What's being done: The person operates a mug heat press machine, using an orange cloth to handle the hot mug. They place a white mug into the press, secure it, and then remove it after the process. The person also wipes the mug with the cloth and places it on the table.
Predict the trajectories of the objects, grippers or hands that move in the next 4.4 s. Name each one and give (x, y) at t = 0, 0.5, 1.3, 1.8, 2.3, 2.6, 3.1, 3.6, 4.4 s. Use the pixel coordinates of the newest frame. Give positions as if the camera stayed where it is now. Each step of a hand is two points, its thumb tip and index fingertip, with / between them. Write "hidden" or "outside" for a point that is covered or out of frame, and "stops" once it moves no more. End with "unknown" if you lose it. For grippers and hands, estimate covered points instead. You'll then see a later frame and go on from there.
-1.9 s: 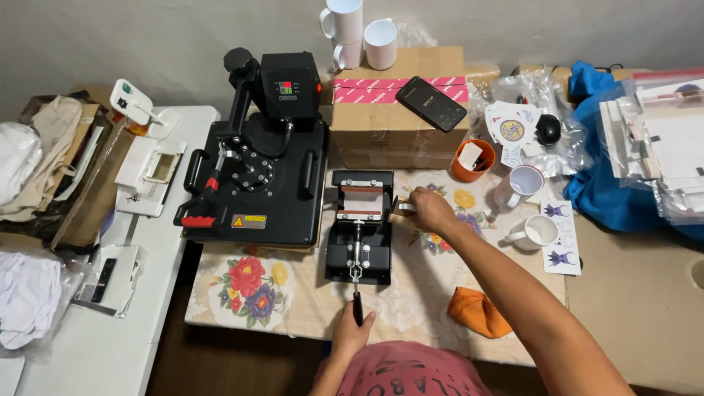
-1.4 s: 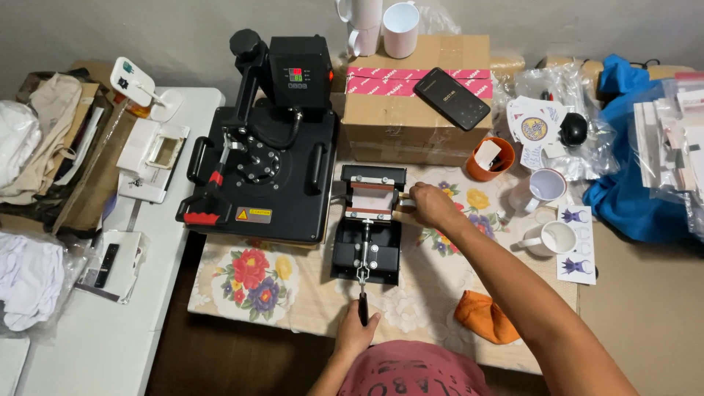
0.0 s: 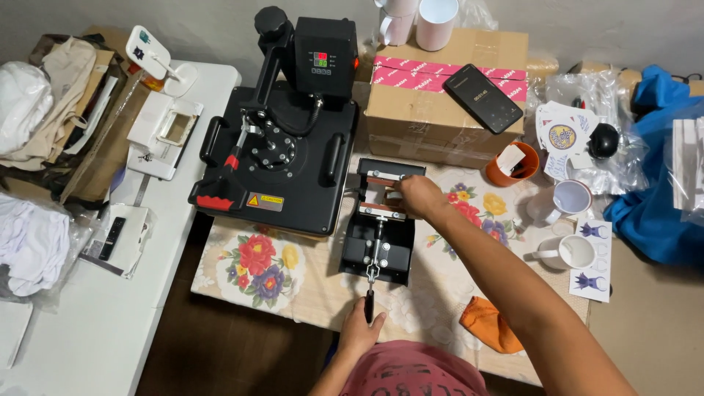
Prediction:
white mug with transfer wrap: (392, 194) (377, 186) (387, 184) stops
black mug press lever: (370, 307) (369, 309) (373, 263) (382, 205) stops
orange cloth: (489, 324) (489, 324) (489, 324) (496, 320) (402, 254) (391, 261) (384, 257) stops
left hand: (385, 312)/(370, 299) (387, 317)/(363, 298) (387, 265)/(373, 247) (392, 200)/(383, 200) (395, 197)/(387, 199) (396, 195)/(391, 205) (392, 193)/(389, 204) (390, 194)/(387, 206) (391, 202)/(386, 207)
right hand: (388, 204)/(402, 198) (369, 200)/(386, 194) (464, 247)/(471, 231) (482, 322)/(486, 312) (417, 242)/(439, 219) (377, 292)/(390, 237) (387, 255)/(394, 244) (382, 255)/(391, 240) (382, 263)/(391, 237)

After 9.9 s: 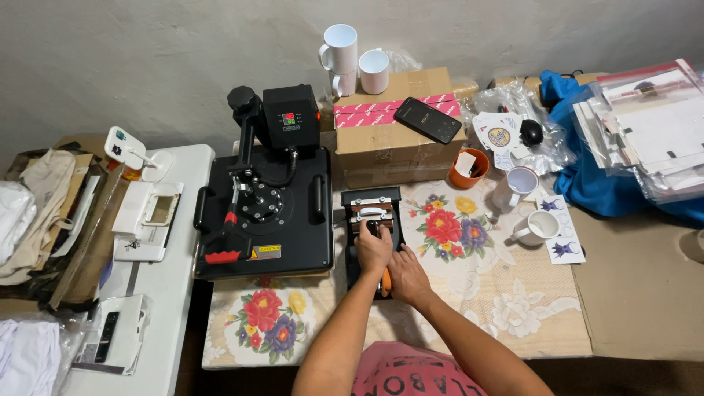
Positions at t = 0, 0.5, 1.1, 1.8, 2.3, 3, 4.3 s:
orange cloth: (386, 282) (386, 281) (386, 281) (385, 279) (385, 281) (402, 270) (402, 270)
small white paper piece: (465, 164) (465, 164) (465, 164) (465, 164) (465, 164) (465, 164) (507, 163)
right hand: (393, 286)/(387, 261) (388, 285)/(386, 260) (387, 285)/(386, 260) (387, 284)/(386, 261) (389, 289)/(387, 262) (488, 172)/(487, 162) (524, 169)/(538, 164)

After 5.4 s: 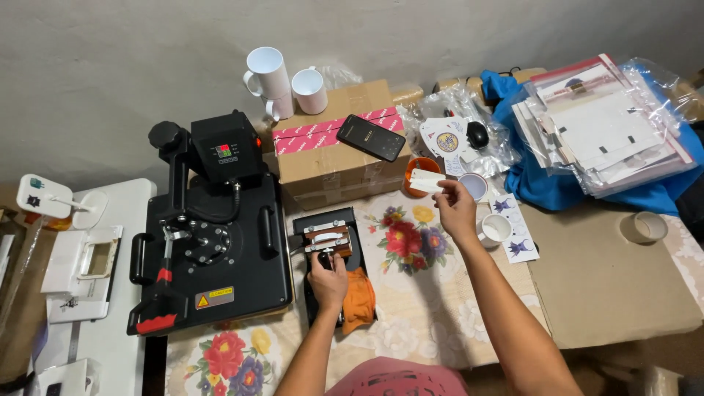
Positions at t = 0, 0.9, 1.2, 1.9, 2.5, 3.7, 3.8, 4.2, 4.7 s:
orange cloth: (357, 299) (356, 305) (349, 308) (351, 305) (351, 305) (351, 308) (350, 310) (354, 314) (366, 307)
right hand: (439, 195)/(440, 183) (353, 332)/(351, 282) (350, 327)/(346, 282) (356, 306)/(354, 295) (357, 308)/(353, 296) (348, 330)/(342, 283) (335, 333)/(335, 279) (344, 309)/(341, 283) (354, 304)/(352, 276)

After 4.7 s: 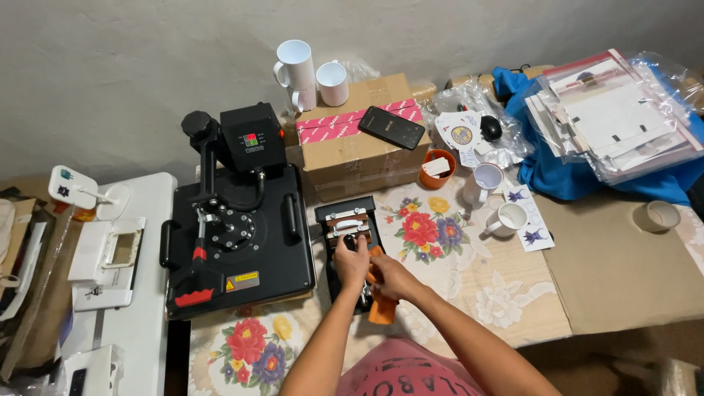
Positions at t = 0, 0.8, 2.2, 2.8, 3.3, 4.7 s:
orange cloth: (383, 293) (384, 285) (368, 287) (366, 292) stops
left hand: (361, 236)/(358, 245) (358, 230)/(359, 241) (355, 230)/(356, 241) (354, 232)/(355, 241) (355, 232)/(357, 239) (344, 230)/(355, 251)
right hand: (371, 290)/(368, 262) (377, 310)/(368, 272) (371, 289)/(370, 281) (367, 287)/(369, 285) (374, 286)/(366, 284) (375, 296)/(365, 277)

